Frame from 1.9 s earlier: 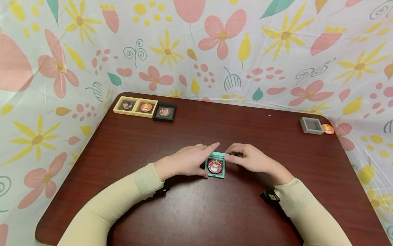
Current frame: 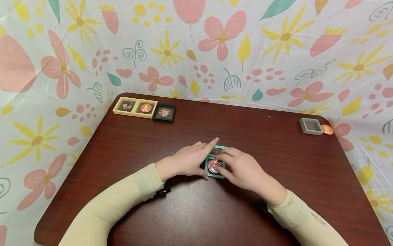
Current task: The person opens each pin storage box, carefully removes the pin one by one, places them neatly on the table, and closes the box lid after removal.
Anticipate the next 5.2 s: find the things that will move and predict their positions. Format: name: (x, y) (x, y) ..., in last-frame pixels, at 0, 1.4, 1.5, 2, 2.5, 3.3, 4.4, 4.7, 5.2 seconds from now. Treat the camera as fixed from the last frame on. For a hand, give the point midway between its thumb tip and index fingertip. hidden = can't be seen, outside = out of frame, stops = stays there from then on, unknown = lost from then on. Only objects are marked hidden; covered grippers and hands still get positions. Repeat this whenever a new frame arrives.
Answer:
red and white round pin: (215, 166) (214, 166) (214, 166) (215, 167) (224, 164) (269, 132) (293, 124) stops
right hand: (221, 165) (221, 170) (221, 171) (221, 170) (230, 165) (275, 135) (301, 123) (302, 122) (299, 119)

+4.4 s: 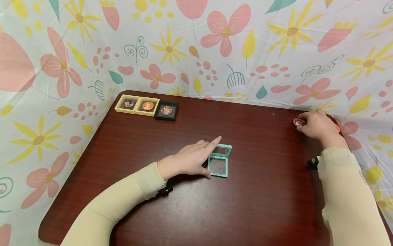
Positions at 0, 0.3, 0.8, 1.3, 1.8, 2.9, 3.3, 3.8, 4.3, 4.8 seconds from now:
right hand: (306, 121) (307, 120) (305, 116) (283, 121) (248, 134) (234, 148) (232, 154) (229, 163) stops

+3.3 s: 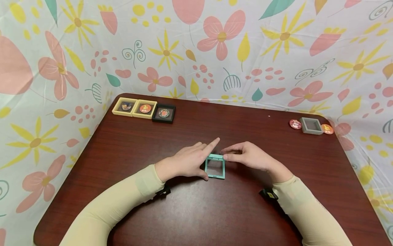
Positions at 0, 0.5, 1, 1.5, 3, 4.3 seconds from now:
left hand: (221, 159) (221, 160) (219, 163) (217, 165) (187, 122) (175, 115)
right hand: (229, 155) (226, 165) (226, 166) stops

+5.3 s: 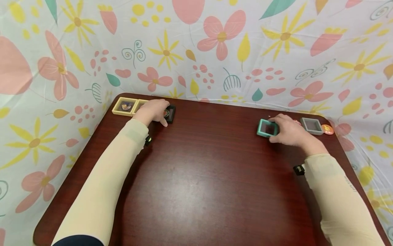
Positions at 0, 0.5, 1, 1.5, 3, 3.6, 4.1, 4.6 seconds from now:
teal pin storage box: (268, 128) (278, 121) stops
black pin storage box: (165, 113) (165, 114) (165, 113) (171, 115) (213, 170) stops
dark green and orange round pin: (166, 113) (166, 114) (166, 113) (171, 115) hidden (212, 169) stops
left hand: (175, 115) (175, 115) (175, 115) (180, 118) (222, 172) (218, 170) (212, 167) (211, 169)
right hand: (275, 130) (287, 122) (287, 122) (288, 121) (287, 122) (287, 121) (278, 120) (241, 145)

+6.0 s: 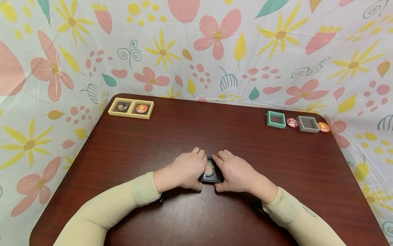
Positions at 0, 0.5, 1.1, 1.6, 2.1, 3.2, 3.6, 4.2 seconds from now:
left hand: (209, 172) (209, 171) (210, 170) (214, 166) stops
right hand: (221, 171) (221, 170) (222, 165) (227, 162) (229, 156) (234, 145) (224, 165) (219, 177)

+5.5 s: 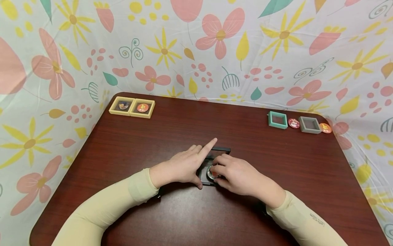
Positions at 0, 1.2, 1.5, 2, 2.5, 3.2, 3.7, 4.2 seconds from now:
dark green and orange round pin: (212, 172) (248, 131) (253, 123) (261, 119) stops
right hand: (221, 177) (252, 134) (258, 125) (266, 118) (268, 117) (261, 117) (238, 136) (233, 147)

